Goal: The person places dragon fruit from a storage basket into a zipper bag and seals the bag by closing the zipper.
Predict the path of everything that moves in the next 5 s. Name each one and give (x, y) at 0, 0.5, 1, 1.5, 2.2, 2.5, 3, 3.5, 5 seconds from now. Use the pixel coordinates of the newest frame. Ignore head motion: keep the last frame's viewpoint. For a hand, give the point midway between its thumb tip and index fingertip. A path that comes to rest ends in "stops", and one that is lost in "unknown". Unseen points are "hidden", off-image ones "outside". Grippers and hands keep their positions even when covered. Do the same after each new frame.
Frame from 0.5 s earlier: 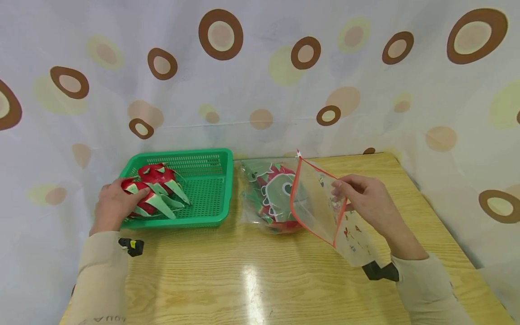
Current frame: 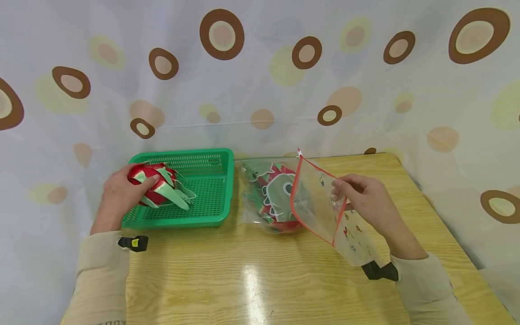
clear zipper bag with orange rim: (334, 214) (334, 213) (330, 213) (329, 213) (330, 214) (331, 216) (342, 229) (340, 229) (336, 169)
red and green dragon fruit: (152, 185) (173, 180) (195, 182) (224, 183) (266, 188) (285, 196) (305, 205) (303, 204) (292, 181)
left hand: (158, 169) (178, 163) (198, 165) (224, 163) (263, 166) (284, 170) (304, 181) (301, 182) (285, 169)
right hand: (336, 183) (336, 183) (333, 183) (331, 182) (330, 183) (328, 184) (328, 184) (329, 184) (326, 191)

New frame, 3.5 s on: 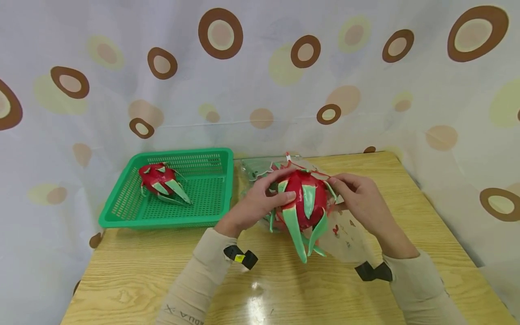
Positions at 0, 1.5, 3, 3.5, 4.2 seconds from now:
clear zipper bag with orange rim: (340, 227) (335, 168) (335, 229) (336, 232) (335, 227)
red and green dragon fruit: (302, 203) (291, 180) (306, 193) (309, 201) (316, 198)
left hand: (301, 181) (285, 169) (290, 174) (292, 179) (295, 186)

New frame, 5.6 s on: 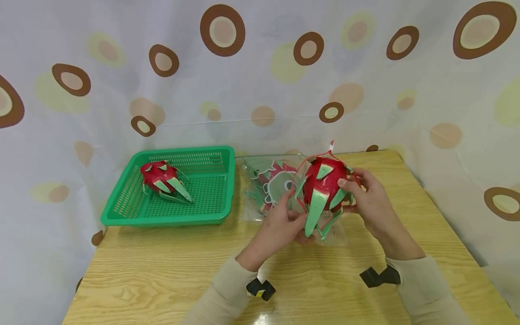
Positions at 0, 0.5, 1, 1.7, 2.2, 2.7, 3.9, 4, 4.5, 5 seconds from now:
clear zipper bag with orange rim: (331, 224) (332, 224) (331, 223) (332, 206) (333, 206) (334, 206) (344, 194) (344, 194) (341, 193) (337, 194)
red and green dragon fruit: (327, 186) (329, 184) (329, 183) (325, 206) (327, 210) (329, 211) (331, 210) (332, 210) (332, 209) (327, 211)
left hand: (307, 197) (305, 201) (307, 204) (305, 205) (306, 192) (308, 207) (315, 176) (316, 176) (317, 172) (311, 170)
right hand: (346, 174) (349, 172) (349, 173) (352, 179) (357, 175) (358, 172) (380, 157) (378, 158) (375, 158) (373, 160)

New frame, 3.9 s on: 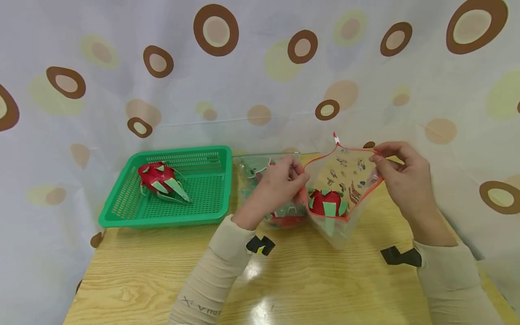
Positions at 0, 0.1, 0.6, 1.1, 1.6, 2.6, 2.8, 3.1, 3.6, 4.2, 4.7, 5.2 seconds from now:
red and green dragon fruit: (160, 179) (160, 179) (160, 179) (160, 179) (160, 179) (168, 182) (166, 180) (165, 179) (162, 179) (164, 179) (168, 181) (173, 184)
left hand: (311, 174) (312, 174) (313, 170) (307, 168) (274, 166) (181, 159) (174, 163) (167, 168) (161, 175) (165, 172) (179, 174) (181, 172)
right hand: (374, 154) (373, 155) (370, 155) (368, 157) (365, 158) (368, 158) (369, 159) stops

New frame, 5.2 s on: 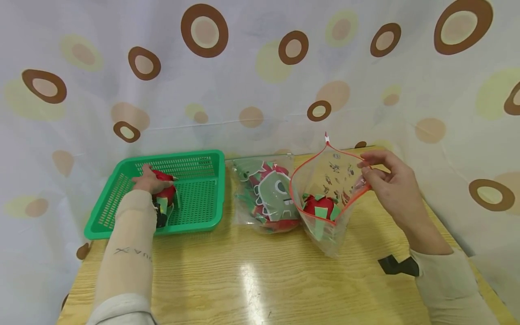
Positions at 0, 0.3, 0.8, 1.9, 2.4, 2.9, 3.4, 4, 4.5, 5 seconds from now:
clear zipper bag with orange rim: (327, 193) (326, 193) (327, 193) (327, 193) (327, 193) (326, 193) (327, 193) (326, 192) (328, 193) (334, 217)
red and green dragon fruit: (162, 190) (162, 188) (163, 186) (158, 168) (167, 159) (184, 158) (206, 159) (239, 163) (281, 164) (317, 163)
left hand: (172, 177) (169, 178) (168, 176) (162, 154) (170, 147) (184, 145) (207, 146) (237, 148) (272, 146) (307, 142)

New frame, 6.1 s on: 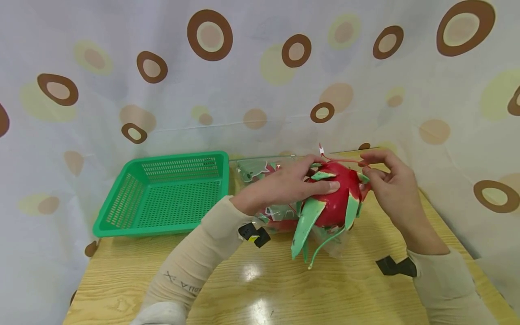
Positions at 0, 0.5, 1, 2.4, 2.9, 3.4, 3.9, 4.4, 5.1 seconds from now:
clear zipper bag with orange rim: (333, 235) (331, 222) (326, 212) (333, 205) (331, 216) (329, 213) (328, 213) (329, 214) (333, 198)
red and green dragon fruit: (332, 197) (329, 189) (326, 195) (337, 187) (340, 193) (338, 197) (333, 199) (334, 195) (336, 194)
left hand: (336, 174) (329, 167) (320, 171) (306, 158) (331, 175) (341, 195) (332, 189) (329, 189) (335, 241)
right hand: (363, 162) (356, 167) (355, 167) (376, 164) (363, 171) (362, 171) (360, 172) (362, 171) (362, 166)

